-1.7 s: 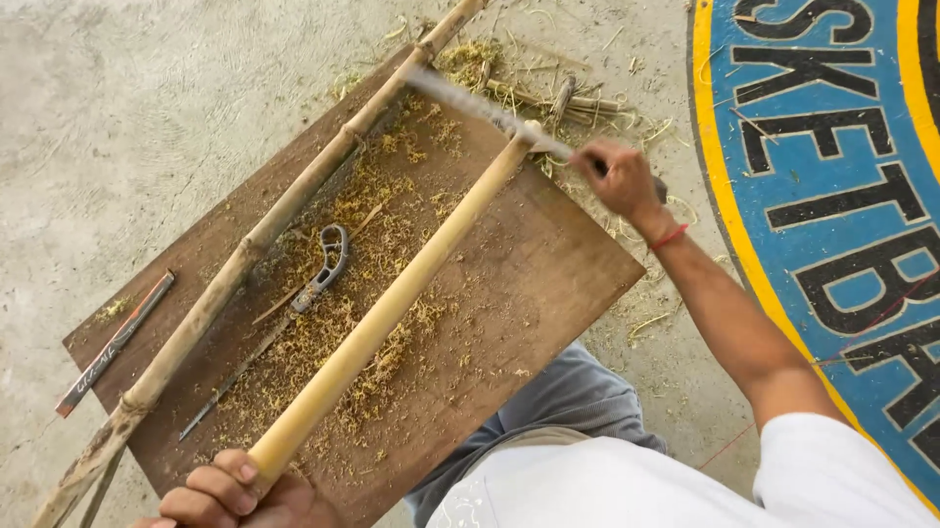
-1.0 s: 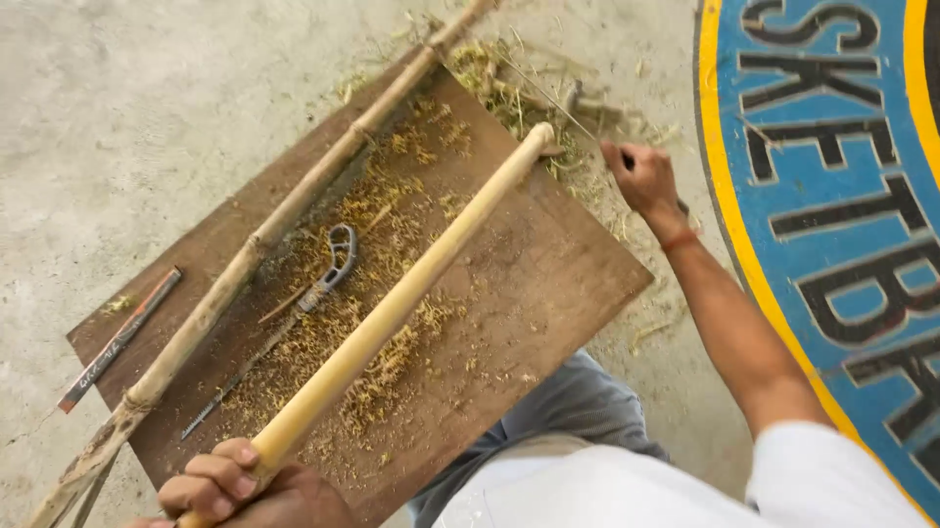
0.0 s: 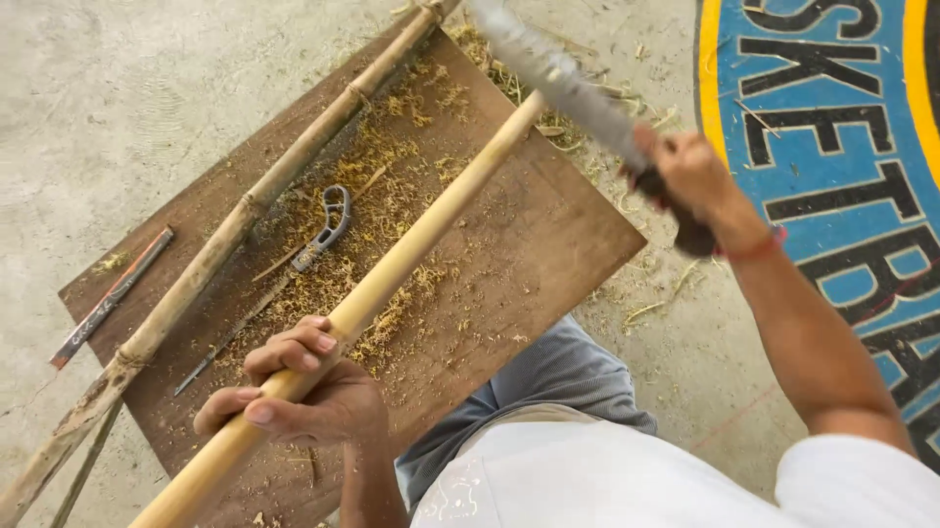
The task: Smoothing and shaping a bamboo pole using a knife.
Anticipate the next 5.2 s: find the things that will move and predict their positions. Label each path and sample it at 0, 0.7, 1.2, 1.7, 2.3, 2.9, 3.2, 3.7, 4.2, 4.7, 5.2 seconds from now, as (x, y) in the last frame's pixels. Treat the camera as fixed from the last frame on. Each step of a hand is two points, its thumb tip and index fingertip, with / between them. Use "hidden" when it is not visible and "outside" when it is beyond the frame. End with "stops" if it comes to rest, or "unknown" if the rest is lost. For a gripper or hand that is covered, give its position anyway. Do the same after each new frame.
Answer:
pale scraped bamboo pole: (339, 330) (337, 329) (300, 289) (295, 340) (267, 294) (200, 233) (226, 257) (248, 252) (251, 243) (279, 262) (265, 264)
large knife with holes in the blade: (599, 117) (546, 182) (619, 96) (539, 165) (586, 94) (565, 125) (573, 143) (475, 224) (500, 190) (535, 192) (538, 187)
left hand: (251, 403)/(260, 389) (250, 420)/(256, 402) (223, 377)/(185, 354) (204, 413)/(243, 396) (143, 437)/(136, 364) (6, 341)/(0, 282) (65, 342)/(25, 313) (139, 303)/(76, 318) (156, 295)/(106, 313) (184, 307)/(126, 327) (172, 311)/(117, 331)
right hand: (635, 134)/(626, 176) (614, 190)/(621, 235) (635, 95)/(630, 134) (604, 188)/(595, 194) (620, 115)/(627, 140) (602, 149)/(596, 172) (618, 157)/(619, 185) (562, 262)/(558, 280) (570, 234)/(577, 256) (592, 229)/(592, 246) (591, 222)/(588, 239)

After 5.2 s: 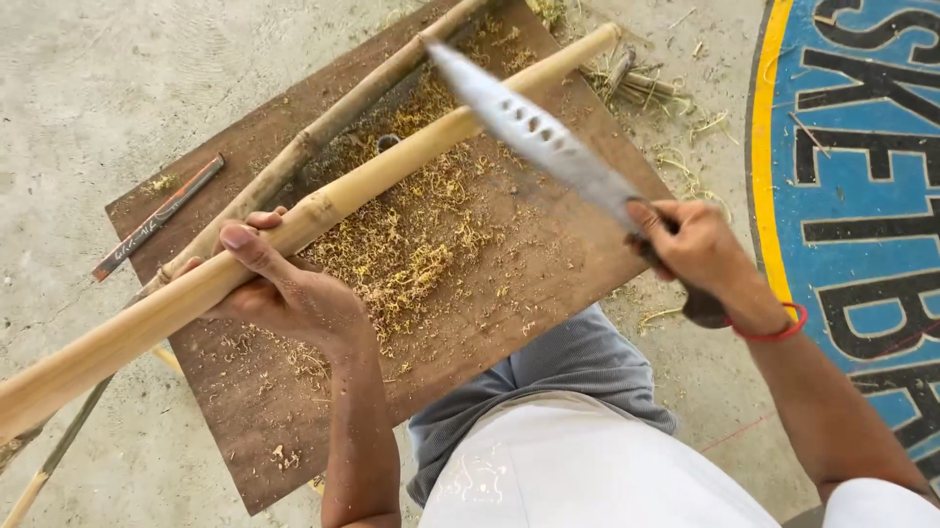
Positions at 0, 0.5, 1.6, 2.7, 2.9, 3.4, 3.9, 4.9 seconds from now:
pale scraped bamboo pole: (317, 211) (351, 205) (294, 229) (276, 286) (284, 280) (279, 278) (264, 270) (288, 259)
large knife with holes in the blade: (583, 173) (593, 161) (600, 144) (590, 173) (649, 133) (672, 125) (596, 163) (673, 120)
left hand: (229, 243)/(173, 257) (150, 316)/(130, 300) (24, 377)/(97, 329) (59, 470)/(116, 427) (48, 468)/(117, 428) (18, 473)/(106, 418) (14, 442)/(81, 407) (27, 464)/(100, 418)
right hand: (633, 213)/(626, 231) (643, 191)/(641, 220) (652, 169)/(656, 201) (655, 203)/(662, 231) (691, 164)/(692, 198) (699, 148)/(699, 185) (658, 209)/(657, 238) (691, 158)/(693, 195)

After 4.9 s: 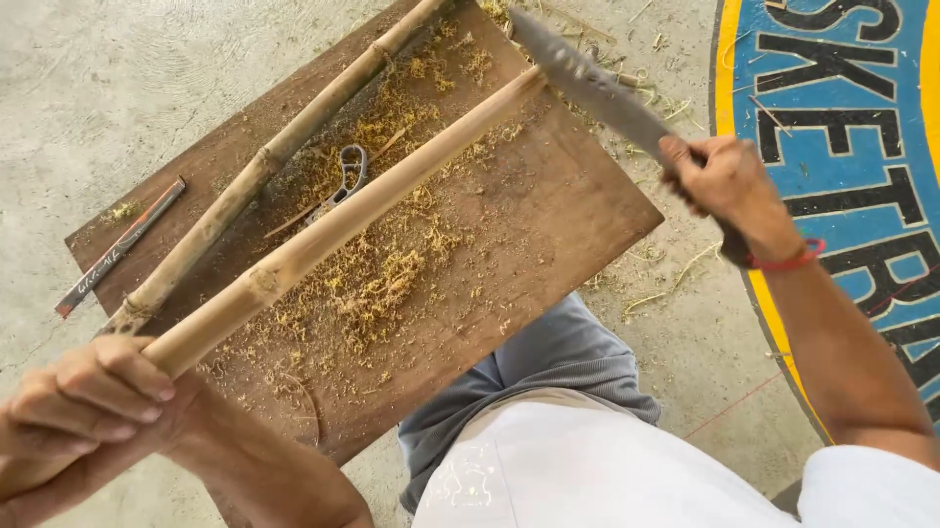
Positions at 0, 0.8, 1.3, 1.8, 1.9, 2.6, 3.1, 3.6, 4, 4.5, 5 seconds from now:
pale scraped bamboo pole: (264, 283) (258, 282) (251, 280) (243, 278) (248, 279) (227, 282) (201, 256) (227, 289) (209, 286) (200, 265) (209, 260)
large knife with holes in the blade: (634, 123) (565, 166) (605, 145) (648, 111) (585, 154) (558, 171) (632, 106) (586, 149) (564, 165) (646, 121) (628, 111)
left hand: outside/(74, 458) outside/(68, 445) outside/(69, 407) outside/(64, 404) outside/(61, 410) outside/(28, 408) outside outside/(18, 451) outside/(6, 438) outside outside
right hand: (655, 159)/(660, 194) (624, 197)/(626, 220) (648, 174)/(649, 197) (670, 143)/(672, 176) (637, 180)/(640, 209) (618, 184)/(628, 218) (656, 119)/(659, 151) (636, 175)/(639, 198) (626, 187)/(632, 211) (664, 137)/(667, 171) (649, 145)/(651, 172)

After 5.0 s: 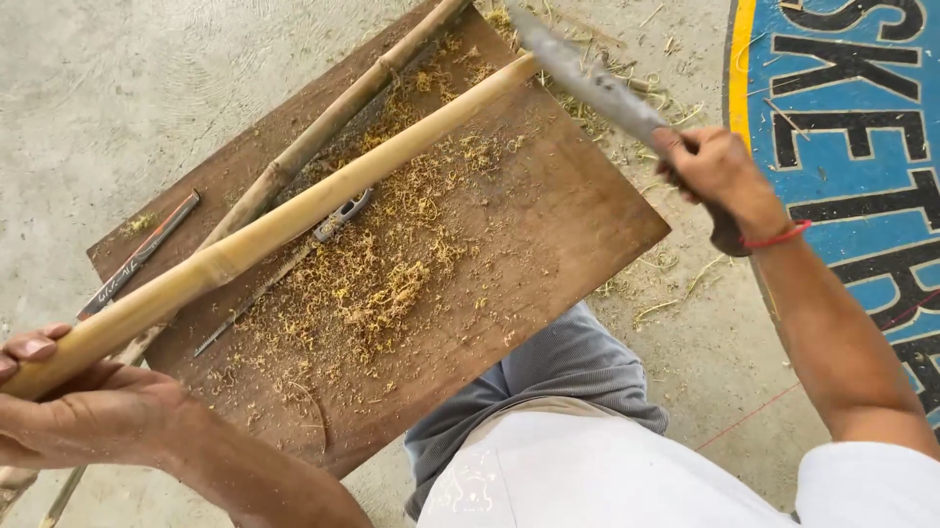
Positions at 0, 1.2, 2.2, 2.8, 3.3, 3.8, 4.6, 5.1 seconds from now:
pale scraped bamboo pole: (214, 265) (208, 266) (240, 247) (237, 225) (228, 241) (242, 250) (254, 266) (262, 275)
large knife with holes in the blade: (627, 111) (574, 145) (617, 122) (644, 99) (538, 168) (526, 209) (629, 122) (632, 131)
left hand: outside/(1, 383) outside outside outside/(2, 376) outside (3, 387)/outside (40, 396)/(42, 401) (61, 399)/(44, 421)
right hand: (648, 145)/(652, 173) (623, 178)/(623, 196) (641, 152)/(645, 182) (663, 117)/(662, 148) (603, 199)/(606, 214) (582, 234)/(576, 232) (645, 154)/(654, 183) (652, 159)/(663, 189)

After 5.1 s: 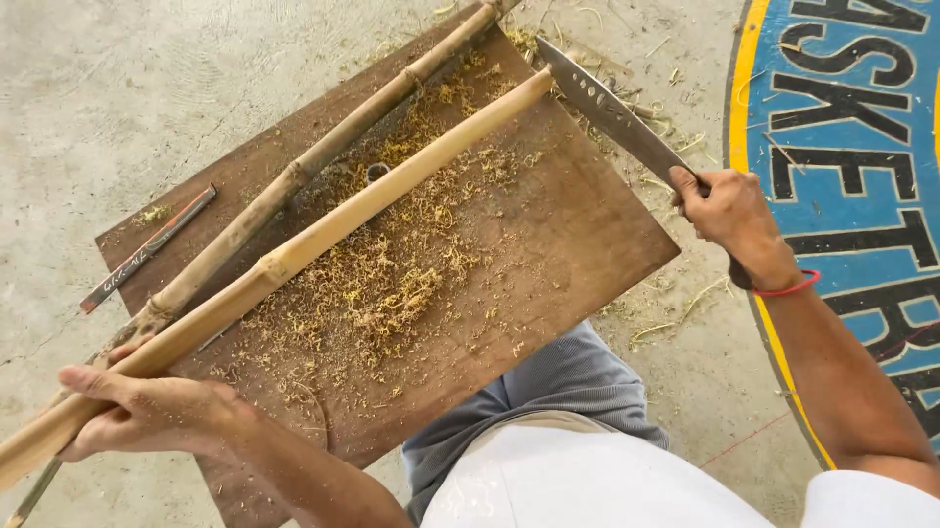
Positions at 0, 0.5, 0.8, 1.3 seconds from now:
large knife with holes in the blade: (646, 148) (653, 132) (576, 189) (636, 139)
left hand: (68, 384)/(48, 406) (50, 393)/(37, 416) (61, 385)/(49, 411) (68, 372)/(60, 393)
right hand: (665, 176)/(674, 207) (675, 161)/(688, 189) (618, 213)/(623, 224) (661, 160)/(666, 191)

